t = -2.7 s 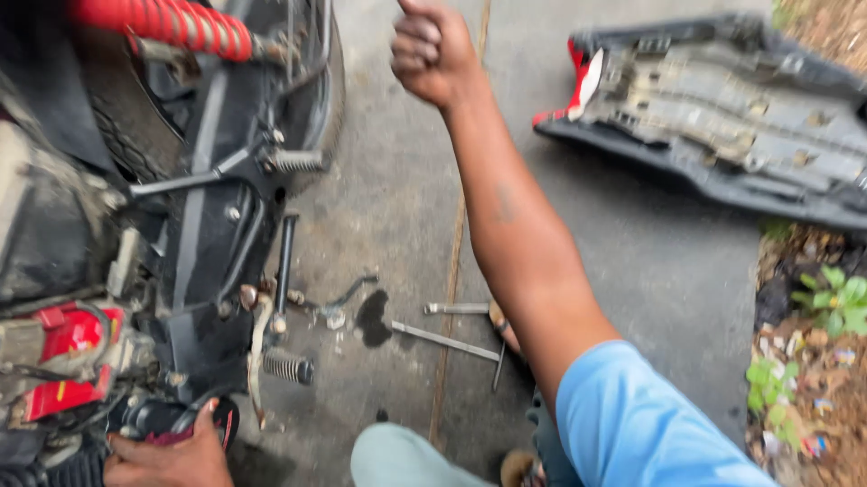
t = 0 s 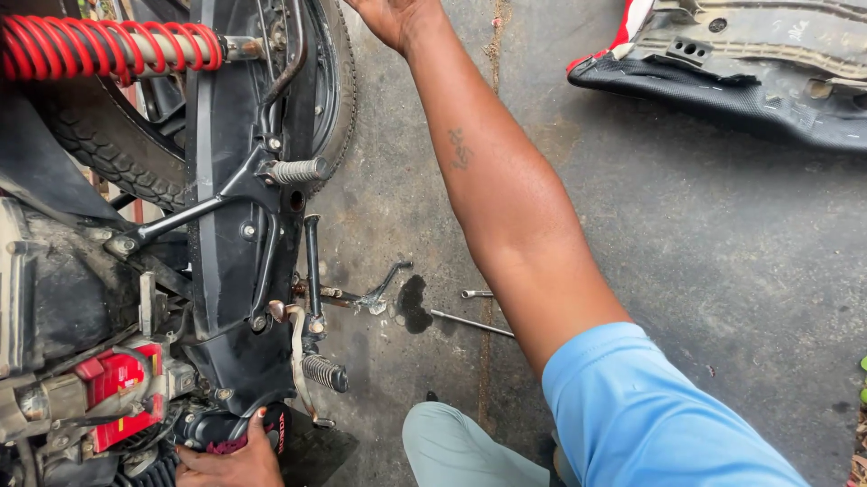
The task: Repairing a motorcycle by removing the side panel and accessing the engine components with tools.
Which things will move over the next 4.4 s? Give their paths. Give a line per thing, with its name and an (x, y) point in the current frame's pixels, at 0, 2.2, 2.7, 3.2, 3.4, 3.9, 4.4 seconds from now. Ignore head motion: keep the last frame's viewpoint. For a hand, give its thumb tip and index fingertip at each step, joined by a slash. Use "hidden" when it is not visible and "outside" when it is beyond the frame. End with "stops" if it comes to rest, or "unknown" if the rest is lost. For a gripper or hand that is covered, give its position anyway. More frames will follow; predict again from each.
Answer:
maroon cloth rag: (225, 445) (229, 452) (228, 452) (226, 456) (233, 456) (240, 458) (239, 452)
left hand: (267, 419)/(180, 456) (265, 419)/(181, 454) (267, 421)/(182, 459) (267, 428)/(183, 464) (271, 431)/(185, 470) (281, 431)/(197, 473) (271, 428)/(193, 466)

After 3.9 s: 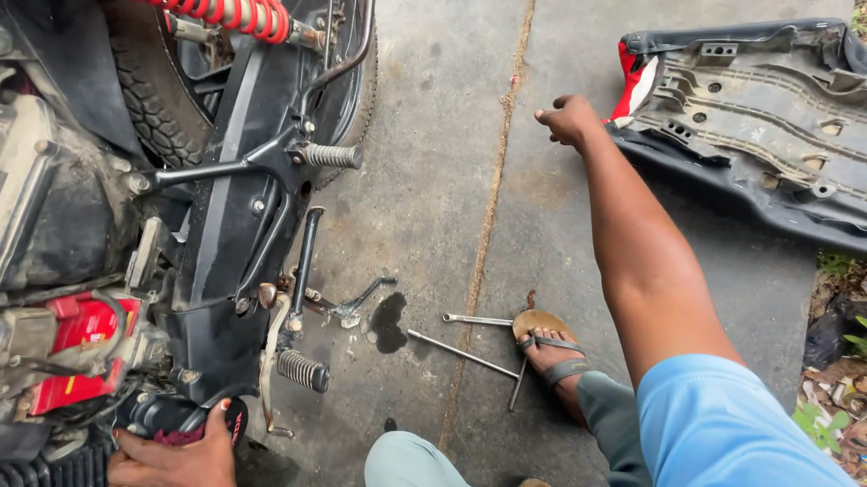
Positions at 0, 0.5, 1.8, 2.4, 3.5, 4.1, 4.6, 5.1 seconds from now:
maroon cloth rag: (179, 436) (181, 426) (187, 424) (183, 410) (202, 408) (198, 412) (181, 414) (196, 405)
left hand: (229, 413)/(125, 445) (221, 407)/(125, 433) (224, 394)/(128, 428) (225, 403)/(133, 430) (234, 396)/(154, 422) (230, 406)/(145, 429) (218, 399)/(128, 430) (234, 387)/(139, 412)
right hand: (536, 112)/(558, 105) (529, 137)/(542, 114) (505, 167)/(516, 141) (430, 70)/(451, 45) (438, 358)/(409, 299) (437, 366)/(416, 314) (450, 370)/(426, 322) (459, 345)/(440, 304)

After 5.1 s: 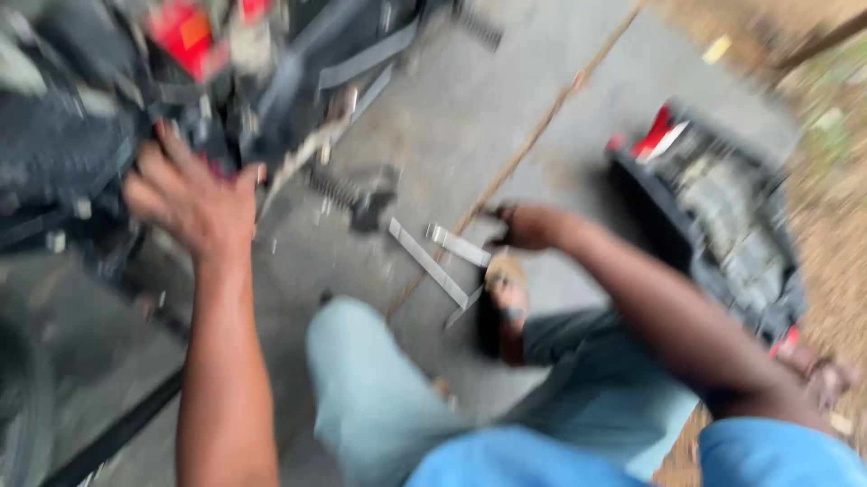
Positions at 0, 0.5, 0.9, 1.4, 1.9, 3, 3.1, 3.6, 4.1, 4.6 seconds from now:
T-handle socket wrench: (435, 269) (435, 269) (430, 257) (471, 173) (442, 256) (414, 308) stops
left hand: (256, 174)/(160, 133) (211, 174)/(150, 168) (237, 171)/(156, 153) (252, 165)/(155, 131) (261, 165)/(159, 124) (260, 174)/(162, 125) (262, 175)/(166, 125) (264, 174)/(158, 129) (268, 179)/(163, 133) (267, 172)/(165, 132)
right hand: (490, 248)/(480, 209) (480, 251)/(479, 246) (452, 293)/(456, 286) (471, 220)/(478, 216) (457, 283)/(467, 281) (277, 80)/(311, 75) (281, 74)/(311, 78) (286, 69)/(313, 76) (302, 60)/(317, 66) (301, 44)/(309, 48)

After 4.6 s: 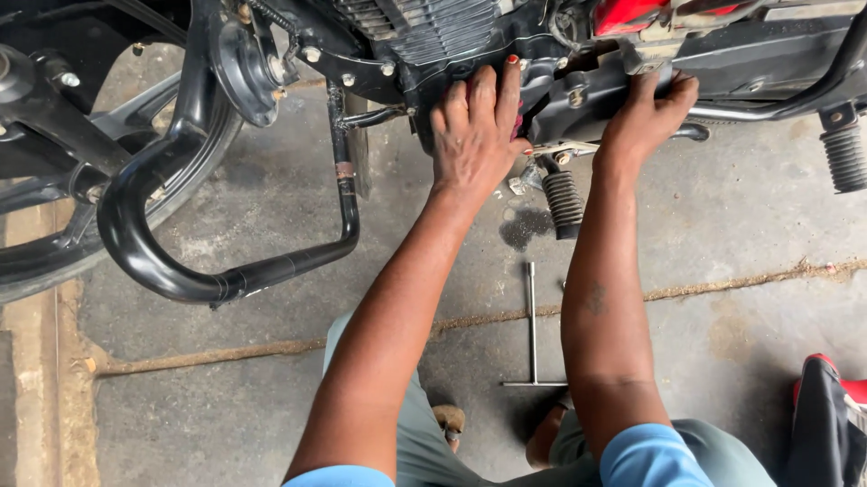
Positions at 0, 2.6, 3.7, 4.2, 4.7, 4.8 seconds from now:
maroon cloth rag: (518, 124) (503, 141) hidden (514, 135) (518, 127) (519, 117)
left hand: (529, 148)/(514, 64) (520, 126)/(473, 109) (528, 118)/(484, 99) (541, 112)/(492, 92) (552, 115)/(509, 85) (553, 109)/(511, 76)
right hand: (653, 69)/(654, 76) (466, 254)/(465, 253) unknown

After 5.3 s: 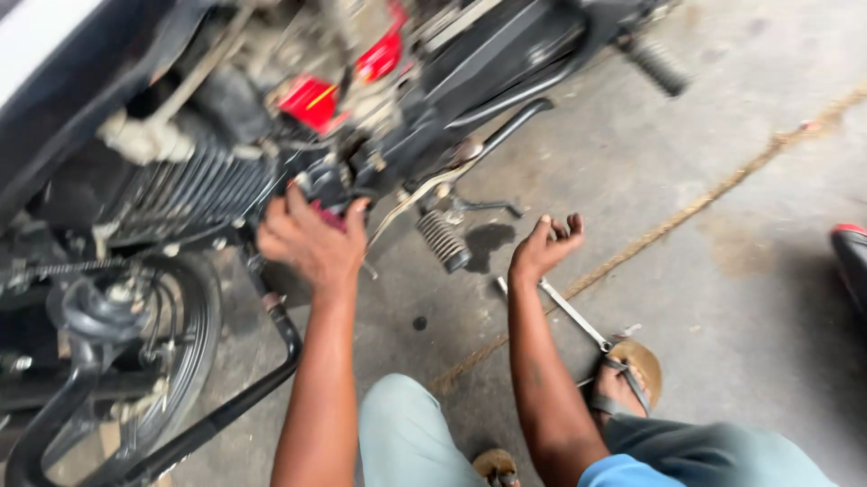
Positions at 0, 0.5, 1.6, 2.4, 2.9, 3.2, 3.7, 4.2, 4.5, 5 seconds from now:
maroon cloth rag: (328, 216) (487, 298) outside outside outside outside outside outside outside hidden
left hand: (369, 197)/(291, 181) (475, 318)/(500, 293) outside outside outside outside outside outside outside outside
right hand: (544, 209)/(574, 206) (488, 302)/(476, 277) outside outside outside outside outside outside outside outside

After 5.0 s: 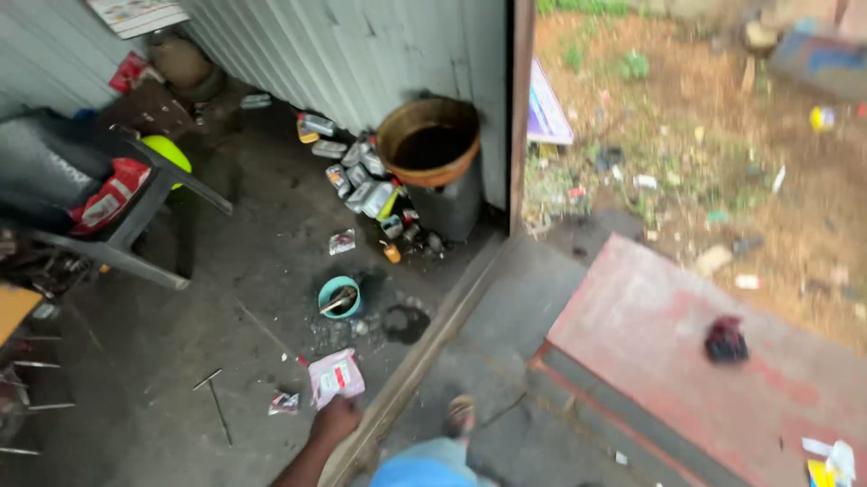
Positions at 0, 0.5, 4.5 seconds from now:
left hand: (361, 405)/(356, 412) (399, 337)/(399, 337) outside/(241, 480)
right hand: (604, 452)/(602, 456) (639, 239)/(642, 237) (131, 452)/(130, 448)

